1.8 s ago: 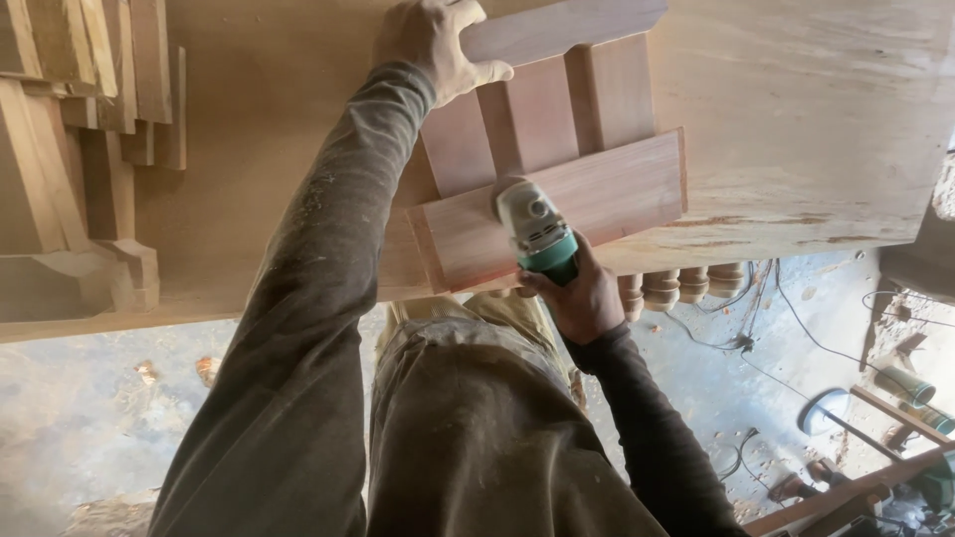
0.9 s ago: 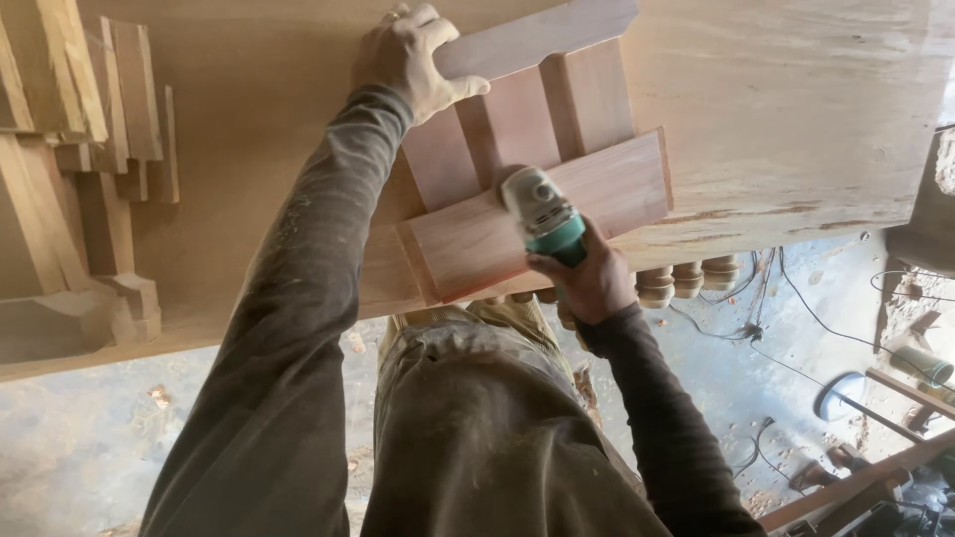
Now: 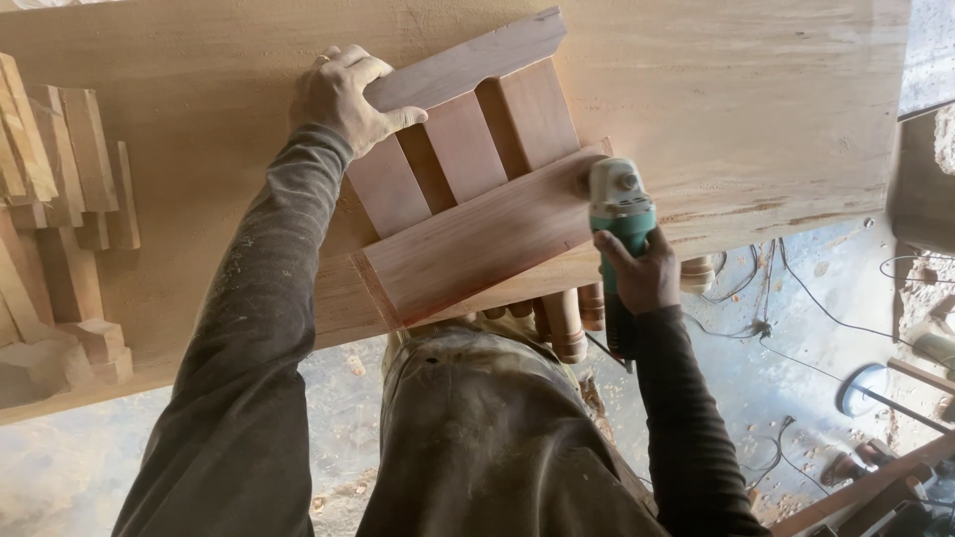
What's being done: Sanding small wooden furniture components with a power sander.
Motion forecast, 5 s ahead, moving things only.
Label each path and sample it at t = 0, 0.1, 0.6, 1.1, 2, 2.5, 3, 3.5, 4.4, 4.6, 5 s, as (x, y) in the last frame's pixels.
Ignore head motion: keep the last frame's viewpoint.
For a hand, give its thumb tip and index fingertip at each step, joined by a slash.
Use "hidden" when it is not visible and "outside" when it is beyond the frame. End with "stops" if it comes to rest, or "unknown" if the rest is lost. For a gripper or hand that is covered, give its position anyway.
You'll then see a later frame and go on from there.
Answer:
green angle grinder sander: (622, 227) (641, 228) (597, 245) (514, 274) (554, 260) (615, 251) (460, 312) (475, 307) (613, 272) (602, 278) (525, 306)
reddish slatted wooden panel: (472, 164) (471, 164) (473, 166) (475, 157) (463, 157) (457, 157) (465, 152) (455, 155) (436, 166) (438, 161) (453, 138)
left hand: (423, 121)/(383, 79) (422, 121)/(383, 77) (426, 118)/(383, 72) (427, 106)/(383, 60) (412, 113)/(371, 66) (409, 111)/(368, 67) (413, 100)/(371, 55) (403, 102)/(363, 61) (384, 110)/(344, 69) (384, 108)/(342, 67) (397, 87)/(345, 45)
right hand: (602, 235)/(616, 227) (619, 236)/(632, 228) (575, 254)/(595, 237) (491, 298)/(524, 261) (530, 276)/(556, 255) (595, 254)/(611, 247) (440, 348)/(473, 285) (451, 340)/(490, 283) (594, 275)/(611, 260) (581, 285)/(602, 268) (499, 327)/(539, 286)

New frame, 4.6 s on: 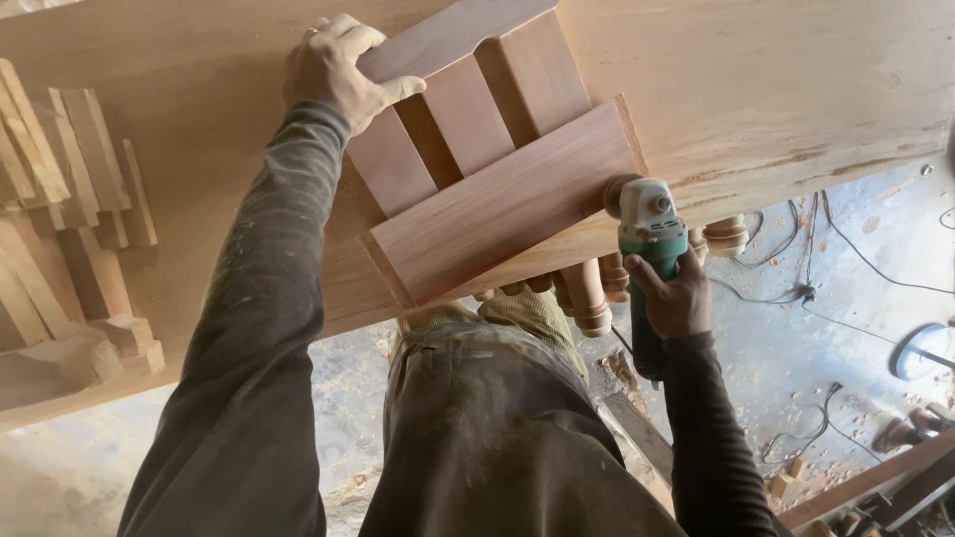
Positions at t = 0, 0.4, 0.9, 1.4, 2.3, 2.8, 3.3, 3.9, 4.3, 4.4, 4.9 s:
green angle grinder sander: (654, 249) (574, 281) (491, 327) (619, 263) (613, 249) (521, 288) (511, 293) (623, 252) (661, 225) (642, 228) (548, 268)
reddish slatted wooden panel: (477, 137) (492, 113) (514, 101) (481, 125) (489, 126) (513, 109) (523, 113) (486, 145) (484, 147) (488, 144) (509, 121)
left hand: (422, 87)/(378, 47) (435, 63)/(379, 24) (423, 57)/(443, 36) (426, 75)/(371, 31) (433, 78)/(374, 41) (457, 50)/(432, 60) (461, 67)/(417, 61) (431, 96)/(388, 57) (431, 98)/(390, 61) (434, 95)/(393, 57) (458, 69)/(401, 33)
right hand: (631, 258)/(652, 239) (549, 304)/(587, 260) (474, 362)/(510, 287) (600, 281)/(621, 258) (588, 263)/(611, 241) (500, 322)/(533, 264) (490, 327)/(522, 263) (599, 270)/(624, 243) (634, 236)/(649, 225) (618, 241)/(636, 227) (524, 295)/(556, 250)

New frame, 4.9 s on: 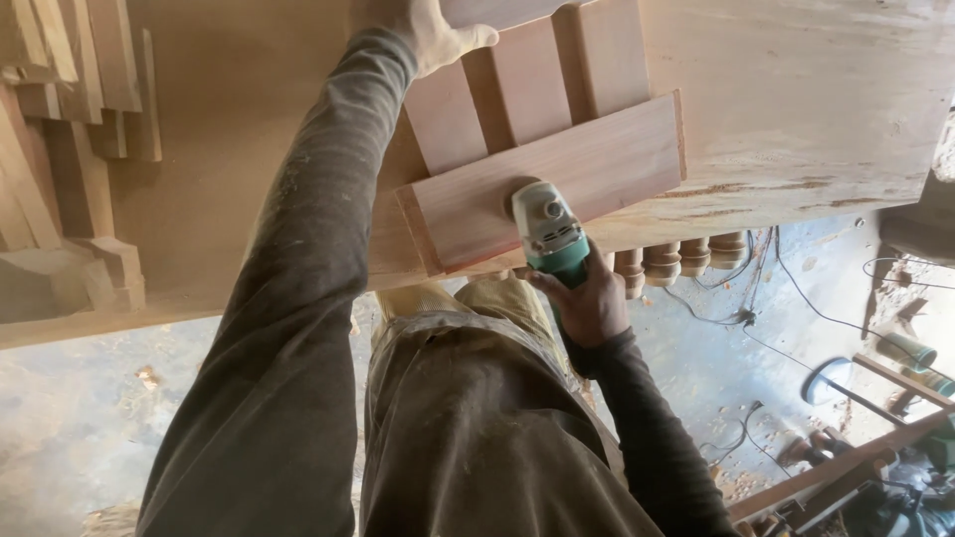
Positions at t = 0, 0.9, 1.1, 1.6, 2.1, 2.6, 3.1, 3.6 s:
green angle grinder sander: (558, 254) (613, 221) (663, 200) (675, 187) (622, 201) (552, 223) (458, 245) (595, 202)
reddish slatted wooden panel: (534, 101) (534, 112) (529, 117) (521, 118) (528, 118) (530, 117) (532, 105) (514, 82)
left hand: (494, 38)/outside (496, 43)/outside (492, 43)/(455, 7) (481, 44)/(447, 13) outside/(443, 4) outside/(441, 12) outside outside
right hand: (532, 277)/(567, 237) (590, 236)/(610, 217) (642, 207)/(652, 201) (657, 187)/(663, 188) (596, 208)/(613, 198) (525, 240)/(555, 215) (435, 277)/(481, 219) (560, 224)/(593, 211)

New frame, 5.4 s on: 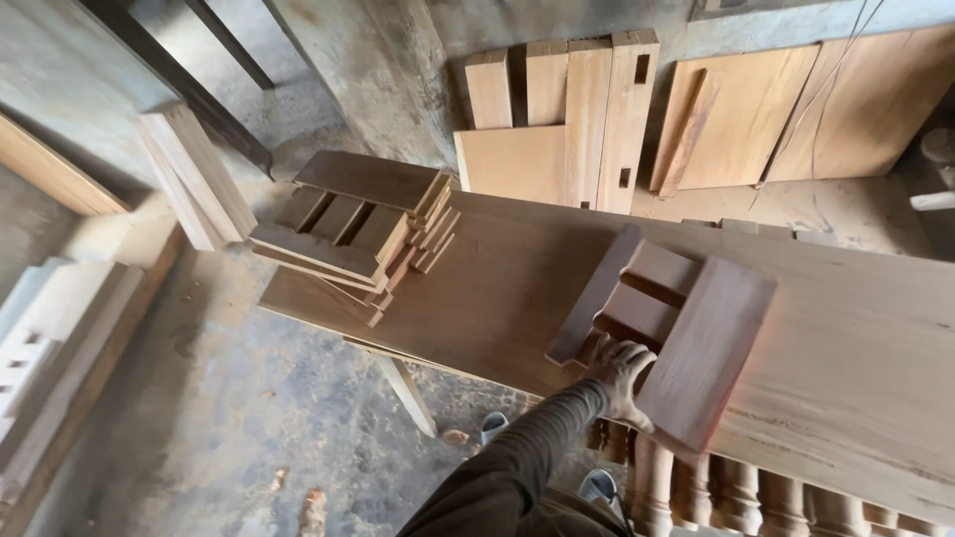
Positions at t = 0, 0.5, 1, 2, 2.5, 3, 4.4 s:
green angle grinder sander: hidden hidden (790, 398) hidden hidden outside outside
reddish slatted wooden panel: (657, 324) (618, 361) (563, 395) (589, 356) (634, 387) stops
pale slatted wooden panel: (343, 213) (343, 213) (343, 213) (343, 213) (379, 215) (371, 211) (664, 387)
left hand: (653, 431)/(648, 346) (558, 437)/(601, 388) (558, 480)/(562, 425) (583, 404)/(584, 342) (373, 294)/(372, 235) (358, 269)/(361, 230) outside

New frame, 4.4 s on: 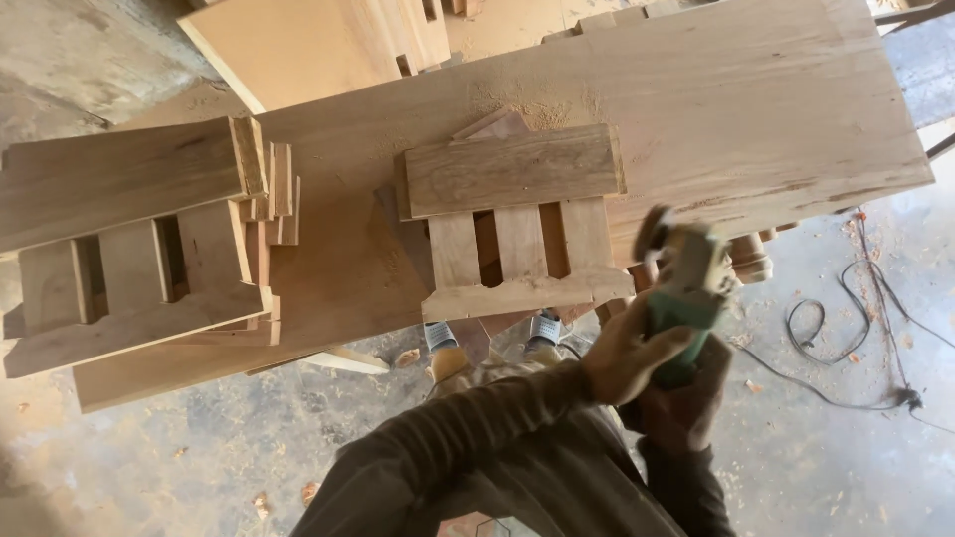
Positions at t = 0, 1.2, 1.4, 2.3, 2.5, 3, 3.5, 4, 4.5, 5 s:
green angle grinder sander: (680, 310) (547, 347) (556, 345) (622, 304) (591, 307) (564, 320) (639, 305) (664, 308) (653, 293) (625, 302)
left hand: (688, 346)/(688, 307) (469, 330)/(453, 307) (473, 330)/(456, 310) (473, 333)/(458, 314) (474, 333)/(460, 315) (475, 332)/(459, 314) (476, 335)/(462, 315) stops
right hand: (645, 375)/(698, 332) (534, 368)/(559, 348) (539, 362)/(562, 351) (608, 308)/(617, 315) (577, 318)/(591, 321) (549, 342)/(568, 332) (623, 313)/(634, 317) (653, 309)/(658, 316) (641, 295)/(645, 304) (611, 309)/(622, 317)

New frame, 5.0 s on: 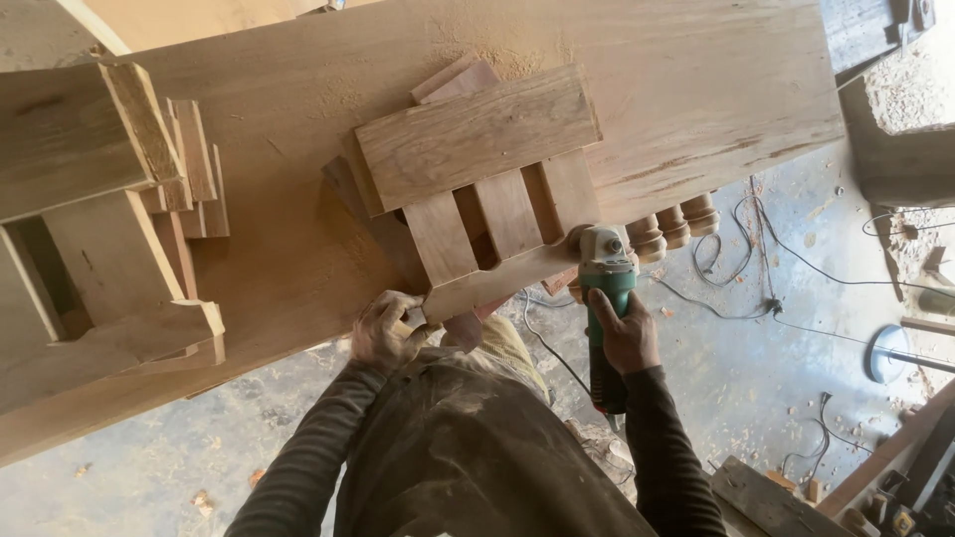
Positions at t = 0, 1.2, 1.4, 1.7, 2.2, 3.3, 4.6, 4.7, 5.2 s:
green angle grinder sander: (607, 283) (638, 278) (610, 285) (566, 303) (509, 322) (505, 328) (484, 358) (489, 352) (574, 314)
left hand: (439, 325)/(419, 301) (434, 326)/(415, 299) (433, 325)/(414, 299) (433, 324)/(418, 296) (394, 239)/(390, 228) (435, 167)/(412, 80) (433, 168)/(416, 83) (425, 166)/(410, 78) (403, 157)/(394, 69)
right hand: (595, 293)/(599, 298) (628, 281)/(624, 287) (598, 294)/(601, 295) (553, 319)/(565, 315) (496, 349)/(516, 330) (491, 357)/(510, 334) (473, 383)/(500, 348) (480, 379)/(507, 347) (556, 337)/(575, 319)

